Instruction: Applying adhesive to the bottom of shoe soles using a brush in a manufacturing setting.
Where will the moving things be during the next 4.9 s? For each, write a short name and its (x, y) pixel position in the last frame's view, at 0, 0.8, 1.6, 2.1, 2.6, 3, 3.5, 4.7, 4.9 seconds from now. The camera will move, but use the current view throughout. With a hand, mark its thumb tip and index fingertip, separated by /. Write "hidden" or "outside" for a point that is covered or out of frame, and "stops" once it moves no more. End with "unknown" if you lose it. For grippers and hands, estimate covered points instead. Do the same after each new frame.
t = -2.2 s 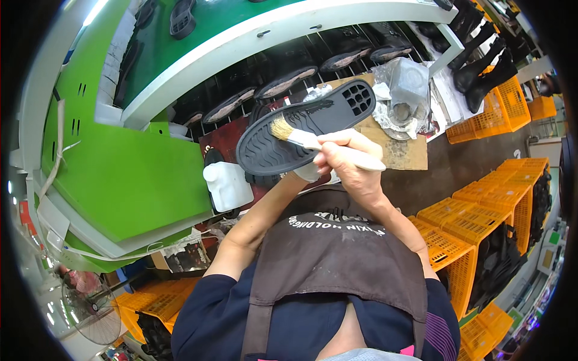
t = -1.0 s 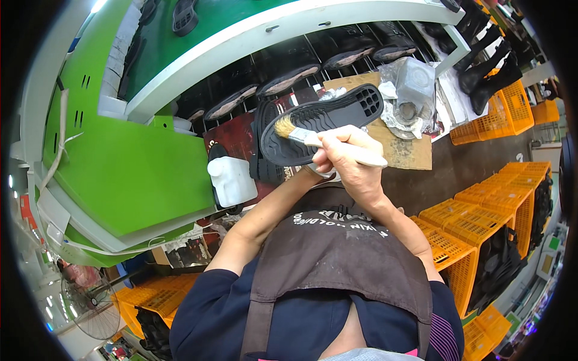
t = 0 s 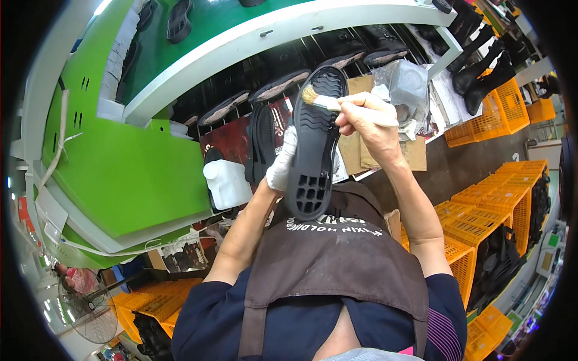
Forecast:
white-handled glue brush: (343, 106) (319, 163) (319, 174) (340, 169) (345, 167) (388, 129) (375, 124) (321, 199) (347, 126)
black rubber shoe sole: (315, 143) (293, 126) (309, 166) (319, 170) (315, 158) (312, 166) (315, 154) (306, 146) (312, 152)
left hand: (287, 127)/(324, 130) (267, 106)/(307, 109) (307, 137)/(324, 144) (307, 150)/(322, 154) (296, 125)/(320, 133) (297, 135)/(321, 140) (297, 131)/(320, 131) (286, 129)/(309, 125) (295, 135)/(316, 134)
right hand: (346, 107)/(340, 106) (320, 164)/(314, 160) (324, 180)/(315, 174) (353, 175)/(342, 170) (358, 182)/(344, 178) (388, 135)/(382, 126) (372, 130)/(371, 129) (321, 205)/(314, 198) (346, 118)/(340, 121)

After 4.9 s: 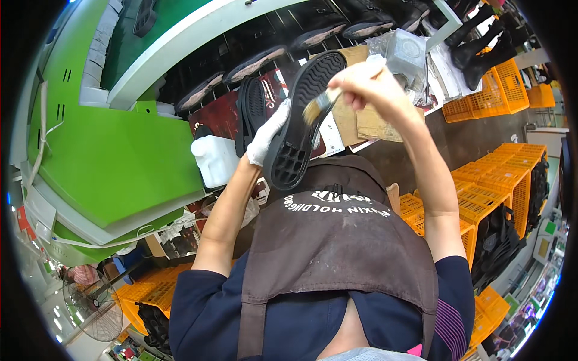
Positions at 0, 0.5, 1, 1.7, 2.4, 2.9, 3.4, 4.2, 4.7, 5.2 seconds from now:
white-handled glue brush: (341, 90) (320, 165) (329, 151) (323, 131) (331, 141) (428, 94) (407, 105) (415, 90) (412, 91) (410, 96)
black rubber shoe sole: (304, 120) (293, 114) (293, 111) (297, 124) (305, 112) outside hidden hidden hidden outside
black rubber shoe sole: (253, 106) (253, 106) (253, 106) (253, 106) (253, 106) (253, 106) (253, 106) (263, 112) (249, 89) (295, 81)
left hand: (285, 102)/(309, 102) (273, 95)/(298, 93) (274, 92)/(299, 87) (276, 98)/(305, 104) (287, 91)/(314, 90) outside (264, 74)/(244, 66) (280, 137)/(247, 125) (261, 114)/(257, 107) (259, 95)/(290, 89)
right hand: (340, 81)/(334, 86) (320, 170)/(315, 163) (330, 157)/(322, 152) (338, 146)/(322, 142) (339, 147)/(327, 137) (439, 104)/(432, 94) (412, 109)/(408, 101) (410, 88)/(411, 86) (405, 85)/(405, 86) (406, 96)/(407, 90)

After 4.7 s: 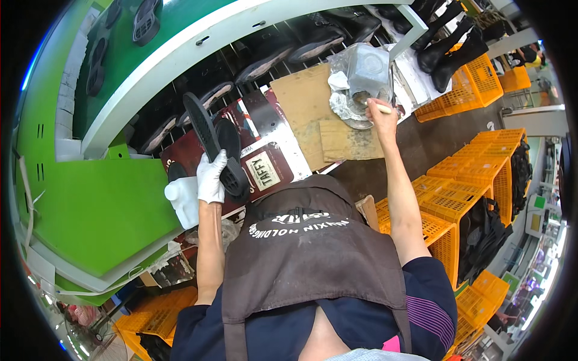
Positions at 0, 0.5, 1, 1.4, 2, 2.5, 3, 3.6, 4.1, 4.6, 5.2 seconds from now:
white-handled glue brush: (377, 106) (374, 114) (386, 116) (357, 140) (332, 139) (306, 163) (282, 168) (301, 112) (287, 164) (281, 190) (280, 192)
black rubber shoe sole: (208, 137) (250, 134) (239, 141) (247, 152) (255, 170) (260, 176) (277, 159) (248, 202) (229, 204) (227, 203) (266, 207)
left hand: (226, 153)/(221, 144) (219, 138)/(249, 128) (277, 141)/(271, 107) (308, 151)/(306, 130) (302, 164)/(301, 147) (295, 150)/(304, 154) (306, 154)/(314, 153) (242, 136)/(285, 128) (234, 118)/(272, 121) (243, 121)/(274, 119) (281, 159)/(293, 158)
right hand: (369, 101)/(369, 102) (370, 114)/(371, 107) (383, 117)/(379, 113) (369, 142)/(363, 136) (342, 139)/(334, 134) (308, 164)/(303, 160) (277, 173)/(275, 165) (299, 116)/(296, 111) (288, 168)/(282, 163) (280, 193)/(274, 189) (291, 201)/(282, 191)

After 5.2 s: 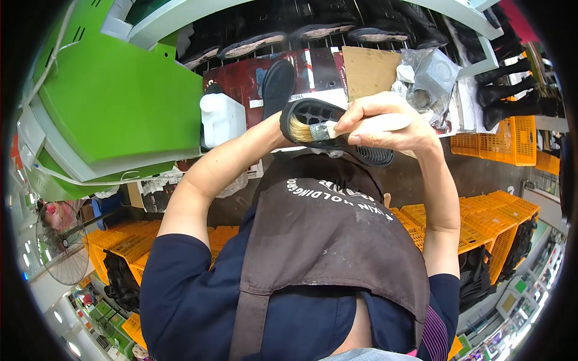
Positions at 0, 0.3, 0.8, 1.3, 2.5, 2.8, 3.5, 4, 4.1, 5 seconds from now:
white-handled glue brush: (345, 128) (364, 128) (373, 127) (412, 98) (394, 91) (331, 162) (329, 157) (397, 92) (381, 99) (444, 122)
black rubber shoe sole: (336, 129) (336, 127) (339, 111) (345, 119) (330, 103) (324, 92) (321, 95) (327, 108) (328, 108) outside
left hand: (340, 110)/(351, 115) (338, 109)/(352, 108) (328, 64)/(359, 86) (339, 84)/(358, 93) (311, 71)/(341, 81) (306, 65)/(334, 74) (301, 66)/(331, 77) (313, 75)/(342, 89) (320, 76)/(346, 88) outside
right hand: (354, 141)/(346, 129) (374, 139)/(363, 133) (377, 154)/(372, 141) (406, 99)/(407, 93) (390, 96)/(387, 87) (330, 181)/(321, 169) (343, 175)/(319, 169) (391, 96)/(390, 85) (373, 104)/(374, 94) (450, 127)/(445, 119)

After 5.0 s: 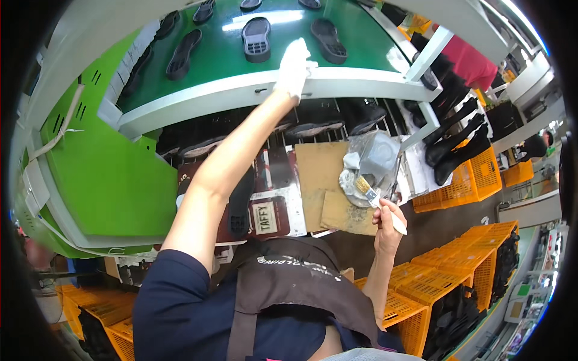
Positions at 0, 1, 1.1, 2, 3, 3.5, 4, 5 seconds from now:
white-handled glue brush: (380, 204) (383, 190) (379, 188) (375, 197) (301, 202) (338, 192) (288, 203) (319, 161)
black rubber shoe sole: (241, 199) (241, 184) (235, 175) (261, 184) (267, 191) (264, 196) (271, 195) (286, 210)
left hand: (302, 45)/(305, 47) (243, 203)/(221, 184) (241, 194)/(232, 182) (235, 178)/(266, 180) (301, 205)/(300, 204) (300, 207)/(304, 197) (299, 203)/(301, 204) (283, 218)/(300, 204)
right hand: (385, 207)/(382, 200) (379, 187)/(381, 187) (375, 185)/(377, 185) (372, 199)/(375, 194) (304, 205)/(302, 200) (341, 197)/(338, 193) (285, 203)/(284, 200) (321, 161)/(317, 159)

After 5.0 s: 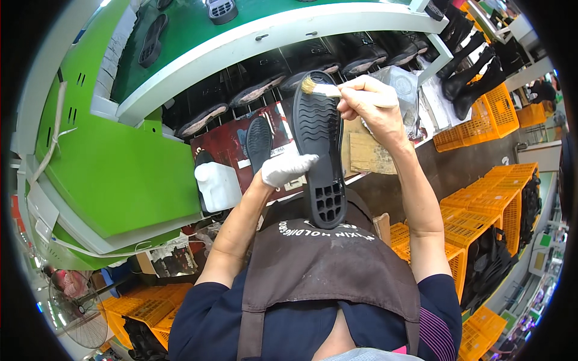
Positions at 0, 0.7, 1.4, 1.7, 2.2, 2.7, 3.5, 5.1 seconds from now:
white-handled glue brush: (343, 93) (322, 150) (314, 171) (312, 172) (368, 149) (363, 132) (332, 147) (320, 139)
black rubber shoe sole: (320, 147) (293, 127) (303, 165) (312, 171) (303, 160) (301, 166) (296, 151) (287, 144)
left hand: (315, 162)/(329, 146) (263, 104)/(306, 105) (307, 136)/(325, 149) (314, 162)/(325, 157) (297, 143)/(310, 136) (292, 128)/(313, 135) (276, 124)/(304, 127) (264, 125)/(292, 125)
right hand: (346, 91)/(340, 91) (319, 154)/(317, 151) (322, 179)/(315, 171) (327, 179)/(317, 172) (376, 157)/(367, 153) (368, 143)/(359, 135) (339, 163)/(326, 154) (324, 151)/(310, 138)

